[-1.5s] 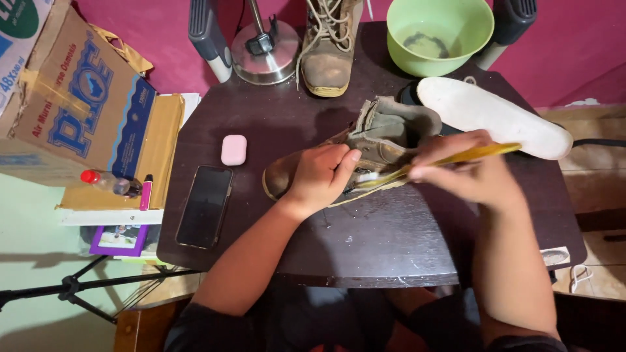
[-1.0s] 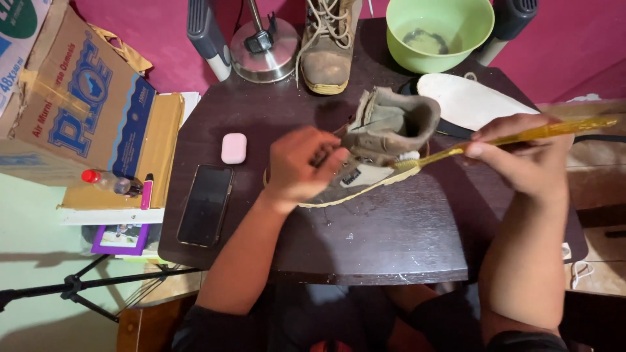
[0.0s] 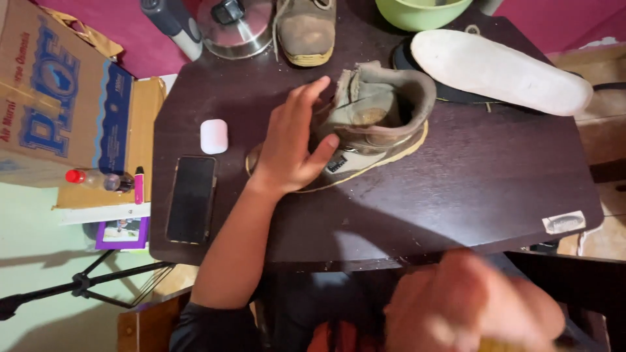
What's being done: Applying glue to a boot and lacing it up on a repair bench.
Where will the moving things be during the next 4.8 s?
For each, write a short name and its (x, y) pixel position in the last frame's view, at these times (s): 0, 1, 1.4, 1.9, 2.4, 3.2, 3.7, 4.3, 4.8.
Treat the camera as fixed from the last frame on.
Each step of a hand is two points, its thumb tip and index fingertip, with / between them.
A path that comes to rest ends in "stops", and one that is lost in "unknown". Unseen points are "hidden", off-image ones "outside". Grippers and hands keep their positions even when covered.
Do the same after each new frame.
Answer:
unlaced brown boot: (350, 137) (346, 139) (348, 138) (356, 142) stops
yellow toothbrush: (494, 345) outside (491, 86) (440, 143) (480, 119) (512, 88) (509, 85) stops
black smartphone: (192, 199) (192, 199) (192, 199) (192, 199) (192, 199) (192, 199) (192, 199) (192, 187) (191, 188)
left hand: (337, 136)/(327, 81) (332, 167)/(316, 105) (340, 173)/(314, 123) (359, 187)/(329, 130) (359, 187)/(329, 128) (336, 294)/(297, 248) (245, 266)/(224, 249) (207, 216)/(168, 196) (206, 212)/(188, 200)
right hand: (510, 337)/(457, 320) outside (479, 97)/(489, 89) (431, 153)/(431, 144) (457, 133)/(463, 124) (516, 79)/(525, 79) (509, 74)/(523, 80) (509, 69)/(527, 76) (510, 70)/(529, 76)

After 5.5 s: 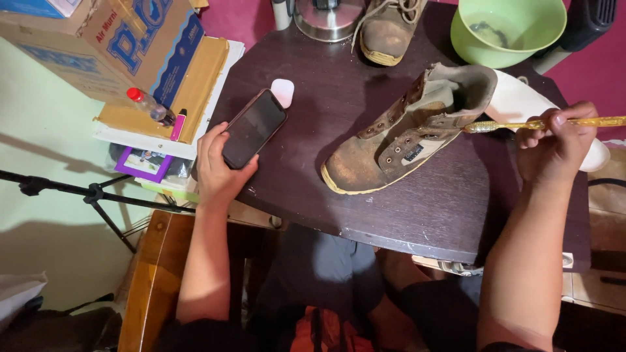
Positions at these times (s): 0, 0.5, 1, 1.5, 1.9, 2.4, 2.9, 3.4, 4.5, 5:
yellow toothbrush: (548, 124) (543, 124) (552, 124) (557, 126) (553, 129) (503, 147) (536, 144) (520, 155) (506, 163) (544, 157)
left hand: (254, 152)/(227, 134) (255, 152)/(226, 132) (253, 155)/(217, 123) (277, 130)/(247, 110) (384, 134)/(388, 112) (432, 140)/(424, 131) (416, 126)/(400, 130) (416, 125)/(406, 126) (415, 127)/(406, 126) (419, 129)/(413, 128)
right hand: (552, 114)/(565, 122) (552, 113)/(564, 122) (554, 115)/(562, 122) (564, 115)/(568, 124) (564, 125)/(564, 123) (500, 146)/(494, 139) (515, 148)/(529, 143) (519, 156)/(535, 154) (491, 163)/(490, 160) (534, 160)/(544, 157)

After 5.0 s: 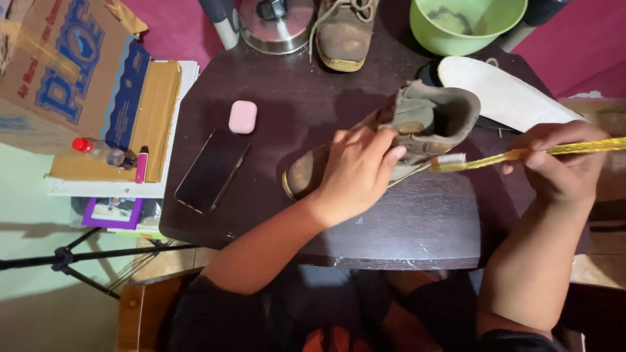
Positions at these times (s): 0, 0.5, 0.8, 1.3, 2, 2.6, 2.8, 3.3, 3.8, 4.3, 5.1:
yellow toothbrush: (533, 153) (492, 162) (482, 167) (474, 169) (506, 159) (517, 158) (519, 157) (556, 142) (517, 131) (563, 129) (508, 141)
left hand: (398, 148)/(391, 145) (390, 142)/(384, 149) (393, 142)/(383, 155) (394, 141)/(385, 156) (395, 140)/(386, 156) (394, 141)/(383, 152) (392, 141)/(381, 151) (402, 149)/(397, 139) (399, 147)/(391, 138) (398, 145)/(392, 140) (410, 158)/(390, 147)
right hand: (524, 158)/(532, 152) (480, 168)/(486, 159) (468, 170)/(476, 164) (459, 170)/(464, 166) (487, 159)/(498, 156) (488, 162)/(497, 158) (493, 162)/(499, 156) (559, 141)/(560, 132) (524, 131)/(522, 125) (557, 128)/(563, 124) (509, 136)/(514, 139)

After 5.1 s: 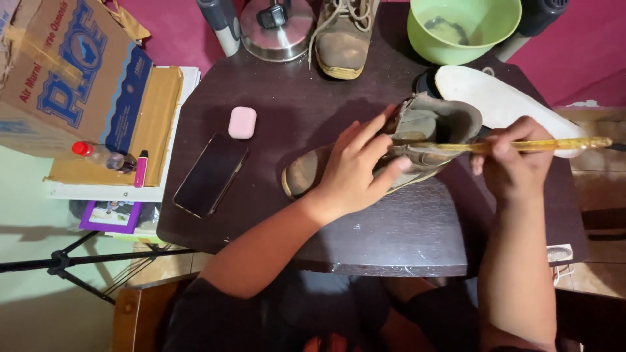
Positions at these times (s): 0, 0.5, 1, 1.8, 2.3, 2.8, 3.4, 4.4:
unlaced brown boot: (393, 152) (379, 152) (378, 151) (381, 151) (381, 151) (379, 153) stops
yellow toothbrush: (504, 147) (543, 108) (517, 81) (458, 109) (499, 101) (497, 109) (495, 118) (491, 96)
left hand: (406, 163)/(387, 151) (405, 170)/(398, 184) (407, 175)/(399, 182) (410, 185)/(413, 185) (413, 177)/(418, 174) (411, 174)/(417, 166) (415, 181)/(423, 158) (418, 190)/(398, 158)
right hand: (505, 141)/(510, 144) (498, 116)/(503, 116) (480, 96)/(493, 101) (448, 131)/(437, 123) (476, 123)/(475, 113) unknown

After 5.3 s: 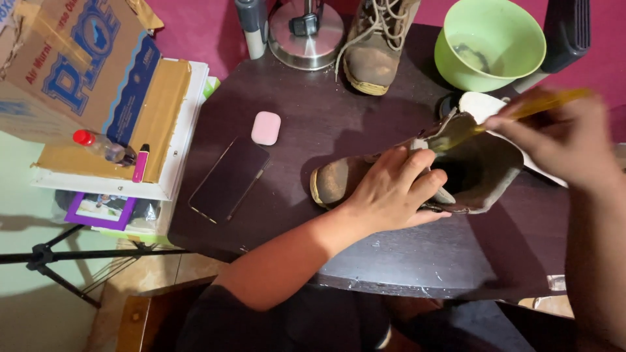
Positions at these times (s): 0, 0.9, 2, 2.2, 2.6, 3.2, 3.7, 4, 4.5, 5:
unlaced brown boot: (417, 172) (416, 174) (415, 174) (414, 172) (414, 173) (416, 172) (415, 176) (414, 160) (423, 168) (434, 192)
yellow toothbrush: (509, 117) (543, 128) (502, 174) (516, 158) (542, 194) (557, 186) (575, 149) (559, 147) (571, 168) (537, 172)
left hand: (449, 210)/(438, 176) (449, 208)/(435, 176) (440, 213)/(449, 170) (446, 212)/(460, 171) (447, 212)/(462, 167) (440, 228)/(465, 172) (376, 215)/(416, 136) (353, 161)/(401, 113) (395, 191)/(390, 147) (402, 221)/(394, 166)
right hand: (509, 121)/(510, 114) (521, 130)/(528, 134) (478, 164)/(507, 199) (499, 143)/(482, 167) (510, 195)/(496, 185) (581, 208)/(585, 169) (556, 153)/(550, 146) (559, 147)/(552, 147) (559, 166)/(568, 175) (537, 187)/(528, 179)

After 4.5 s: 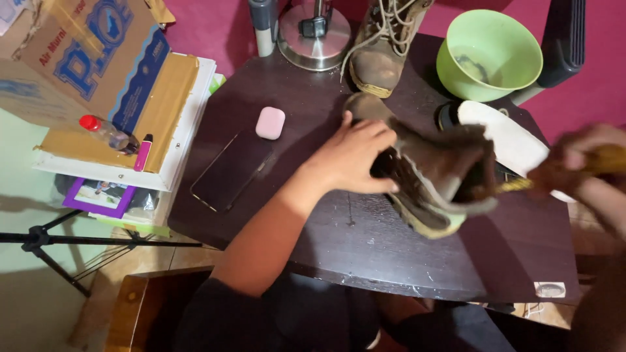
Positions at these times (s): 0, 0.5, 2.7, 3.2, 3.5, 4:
unlaced brown boot: (423, 168) (432, 190) (436, 194) (439, 192) stops
yellow toothbrush: (562, 171) (530, 175) (553, 171) (499, 158) (504, 180) (523, 137)
left hand: (395, 189)/(391, 146) (400, 217)/(395, 164) (410, 168)/(419, 158) (414, 165)/(423, 156) stops
right hand: (551, 169)/(559, 178) (530, 188)/(522, 182) (554, 171)/(551, 170) (502, 159)/(510, 160) (510, 187)/(499, 192) (511, 151)/(520, 145)

